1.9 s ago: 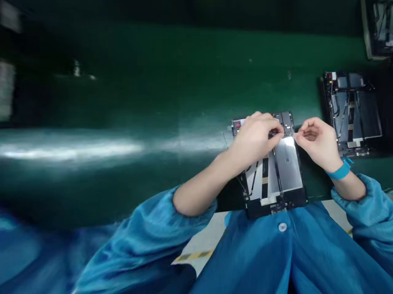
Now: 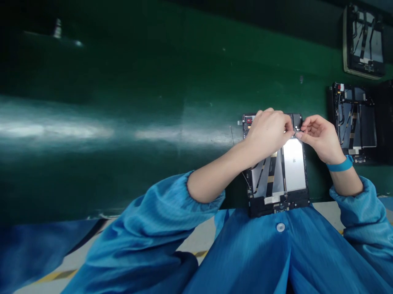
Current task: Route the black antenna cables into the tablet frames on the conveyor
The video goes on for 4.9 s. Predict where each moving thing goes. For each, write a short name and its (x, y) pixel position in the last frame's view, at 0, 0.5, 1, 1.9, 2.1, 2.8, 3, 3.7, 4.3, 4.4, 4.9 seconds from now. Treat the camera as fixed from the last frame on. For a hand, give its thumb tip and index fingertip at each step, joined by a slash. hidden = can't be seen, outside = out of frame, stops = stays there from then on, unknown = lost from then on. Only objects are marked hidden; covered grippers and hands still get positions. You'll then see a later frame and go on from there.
left hand: (288, 130)/(288, 136) (288, 129)/(288, 136) (267, 130)/(270, 124) (240, 155)/(244, 153) (258, 146)/(261, 143) (233, 169)/(237, 172) (238, 176)/(249, 169) (253, 182)/(245, 155) (252, 171)/(242, 153) (253, 170)/(241, 154) (248, 162)/(240, 153)
right hand: (292, 136)/(304, 127) (294, 136)/(304, 127) (295, 136)/(305, 126) (296, 136)/(305, 125) (297, 136)/(304, 126) (262, 167)/(257, 158) (252, 176)/(250, 179) (251, 158)/(252, 167) (252, 156)/(250, 165) (252, 155)/(250, 165) (253, 145)/(249, 153)

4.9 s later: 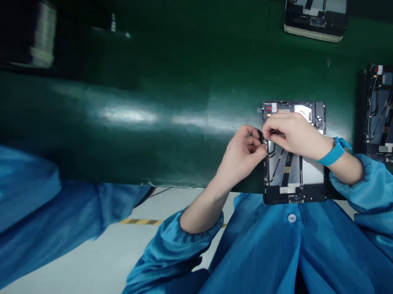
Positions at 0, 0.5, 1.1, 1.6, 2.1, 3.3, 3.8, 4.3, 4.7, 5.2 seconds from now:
open black tablet frame: (294, 153) (294, 153) (294, 154) (294, 154) (148, 100) hidden hidden (138, 93) stops
open tablet frame with cream-edged backing: (316, 11) (316, 11) (316, 11) (316, 11) (316, 11) (316, 11) (302, 100) (290, 151) (297, 157) (298, 154)
left hand: (265, 149)/(258, 140) (265, 147)/(257, 134) (273, 128)/(258, 121) (270, 144)/(267, 126) (111, 69)/(100, 42) unknown
right hand: (271, 133)/(267, 141) (271, 125)/(267, 131) (278, 122)/(270, 122) (311, 137)/(328, 107) (285, 138)/(280, 116) (306, 110)/(312, 98) (299, 96)/(309, 78) (310, 96)/(308, 98) (300, 95)/(300, 103) (294, 98)/(293, 101)

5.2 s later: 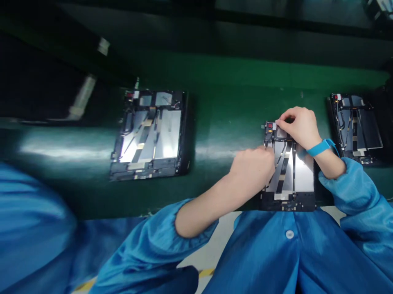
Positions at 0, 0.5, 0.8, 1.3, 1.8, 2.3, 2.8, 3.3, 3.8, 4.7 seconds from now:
left hand: (262, 160)/(264, 163) (254, 153)/(253, 150) (265, 144)/(264, 140) (267, 146)/(262, 140) (266, 139)/(265, 144) (269, 137)/(267, 141) (278, 154)/(282, 151) (301, 142)/(300, 146) (302, 141)/(301, 145) (301, 138)/(304, 143)
right hand: (279, 121)/(279, 123) (290, 138)/(286, 142) (287, 146)/(286, 154) (286, 146)/(285, 155) (290, 152)/(288, 157) (307, 139)/(307, 140) (306, 149)/(305, 153) (313, 144)/(316, 144) (314, 144)/(318, 144) (317, 143)/(323, 143)

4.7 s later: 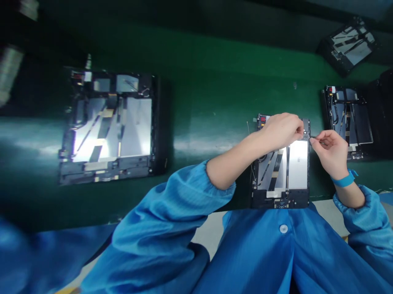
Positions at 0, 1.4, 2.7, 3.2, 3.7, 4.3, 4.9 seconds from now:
left hand: (294, 133)/(298, 138) (298, 128)/(299, 133) (254, 173)/(263, 176) (251, 171)/(248, 143) (257, 173)/(252, 154) (258, 163)/(252, 152) (257, 155)/(251, 151)
right hand: (310, 138)/(317, 138) (301, 136)/(312, 131) (259, 170)/(257, 172) (267, 167)/(266, 174) (262, 156)/(260, 164) (262, 152)/(259, 159) (262, 141)/(259, 147)

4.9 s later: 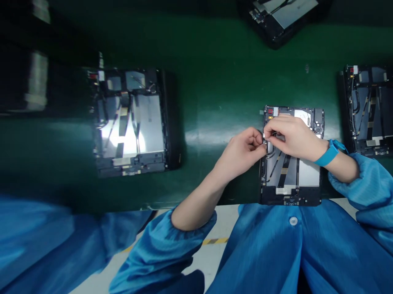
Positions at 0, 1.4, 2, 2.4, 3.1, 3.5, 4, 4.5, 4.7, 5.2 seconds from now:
open tablet frame with cream-edged backing: (292, 156) (291, 157) (291, 158) (290, 160) (174, 129) (75, 103) (75, 103) (75, 103) (75, 103) hidden
open black tablet frame: (284, 11) (284, 11) (284, 11) (284, 11) (284, 11) outside outside (284, 128) (291, 155) (291, 155)
left hand: (265, 150)/(259, 145) (267, 138)/(258, 128) (273, 126)/(262, 125) (267, 144)/(266, 125) unknown
right hand: (270, 135)/(267, 141) (273, 122)/(268, 121) (283, 122)/(278, 119) (302, 152)/(316, 122) (254, 143)/(247, 123) (256, 137)/(248, 123) (251, 134)/(245, 126) (319, 98)/(321, 87) (302, 106)/(304, 95) (291, 104)/(299, 110)

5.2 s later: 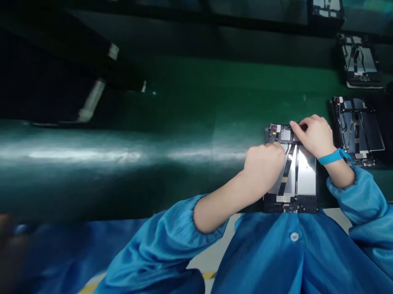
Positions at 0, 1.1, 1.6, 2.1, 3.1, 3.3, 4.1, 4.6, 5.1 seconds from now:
left hand: (276, 157)/(279, 158) (272, 152)/(269, 150) (272, 153)/(267, 148) (271, 144)/(270, 150) (272, 143)/(272, 152) (270, 142)/(269, 152) (281, 164)/(287, 159) (305, 150)/(304, 150) (305, 143)/(305, 148)
right hand: (291, 123)/(298, 128) (297, 156)/(297, 161) (299, 156)/(298, 162) (302, 157)/(300, 162) (309, 158)/(305, 162) (309, 159)/(305, 162) (313, 151)/(315, 153) (317, 147)/(320, 147) (321, 146)/(323, 149)

